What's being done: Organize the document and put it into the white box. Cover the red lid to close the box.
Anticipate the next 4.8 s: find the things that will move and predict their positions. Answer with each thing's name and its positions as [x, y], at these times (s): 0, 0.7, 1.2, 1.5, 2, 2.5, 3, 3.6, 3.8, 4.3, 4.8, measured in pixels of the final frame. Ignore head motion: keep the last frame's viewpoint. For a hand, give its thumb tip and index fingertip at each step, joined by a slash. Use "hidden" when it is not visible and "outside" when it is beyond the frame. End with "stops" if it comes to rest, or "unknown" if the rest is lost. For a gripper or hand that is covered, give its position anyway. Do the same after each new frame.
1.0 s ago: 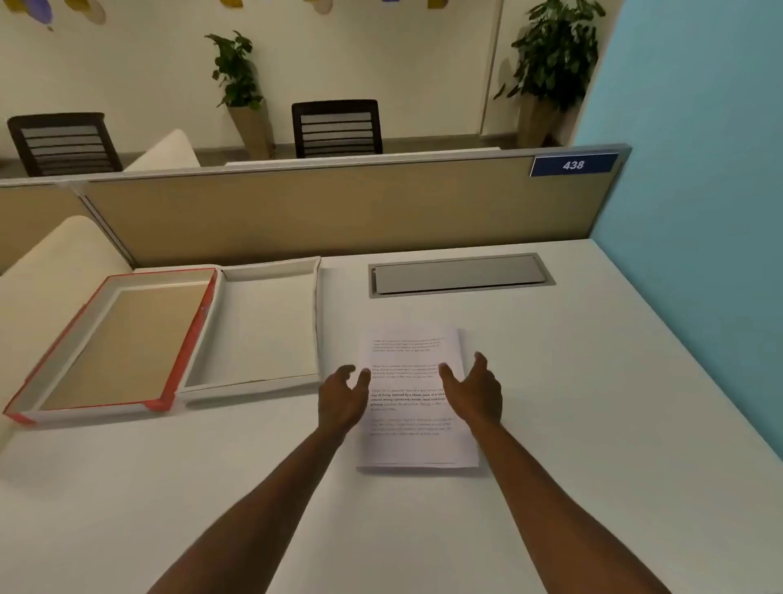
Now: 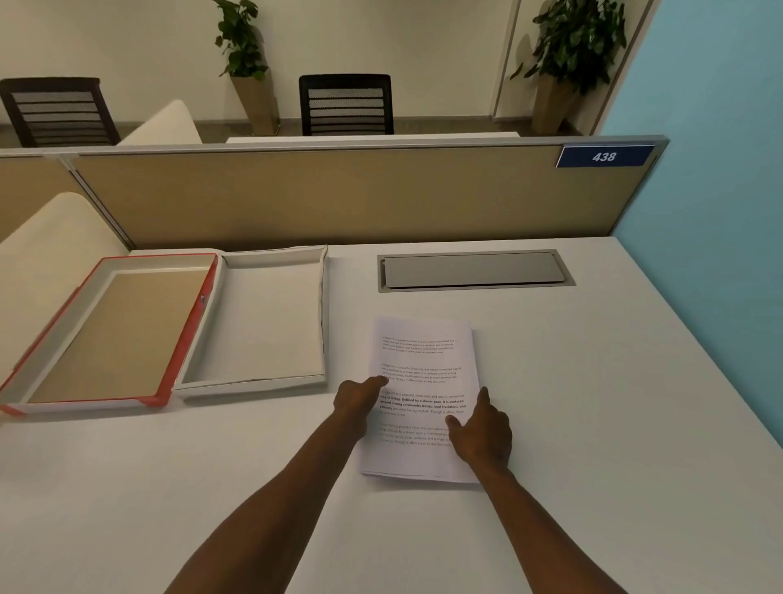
stack of printed white paper: [423, 398] [425, 394] [424, 395] [428, 389] [380, 374] [259, 317] [237, 296] [252, 306] [251, 306] [236, 303] [236, 303]
left hand: [385, 379]/[371, 391] [400, 373]/[379, 374] [404, 373]/[396, 375] [401, 364]/[399, 366] [347, 356]/[346, 356] [232, 273]/[217, 279] [226, 286]/[224, 276] [252, 311]/[222, 286] [250, 306]/[220, 282] [252, 312]/[238, 291] [77, 335]/[52, 322]
right hand: [447, 415]/[485, 388] [448, 414]/[486, 389] [447, 415]/[485, 391] [465, 382]/[501, 381] [424, 353]/[422, 344] [296, 287]/[302, 282] [281, 270]/[285, 282] [285, 298]/[311, 285] [283, 304]/[306, 281] [270, 318]/[291, 295] [134, 342]/[146, 324]

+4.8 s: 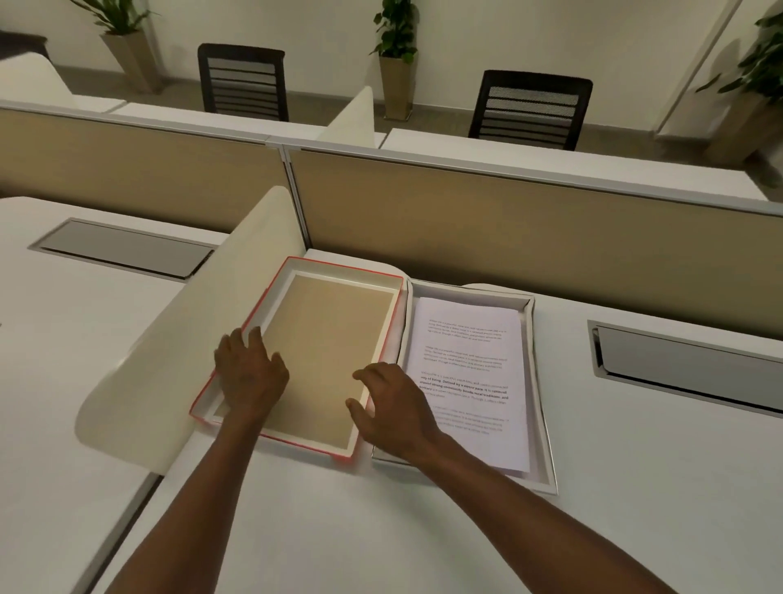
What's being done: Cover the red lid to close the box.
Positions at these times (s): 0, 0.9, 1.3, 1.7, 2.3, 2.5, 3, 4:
red box lid: [312, 355] [311, 350] [320, 334] [345, 310] [464, 337] [466, 352] [468, 370] [465, 381]
left hand: [276, 359]/[254, 337] [240, 330]/[239, 316] [215, 294]/[237, 283] [316, 350]/[332, 365] [385, 329]/[384, 333] [396, 340]/[391, 337] [409, 354]/[388, 349] [395, 378]/[388, 359]
right hand: [350, 400]/[357, 374] [282, 314]/[304, 295] [251, 269]/[277, 256] [335, 253]/[355, 232] [538, 325]/[546, 310] [537, 360]/[534, 333] [536, 371]/[543, 354] [528, 395]/[548, 374]

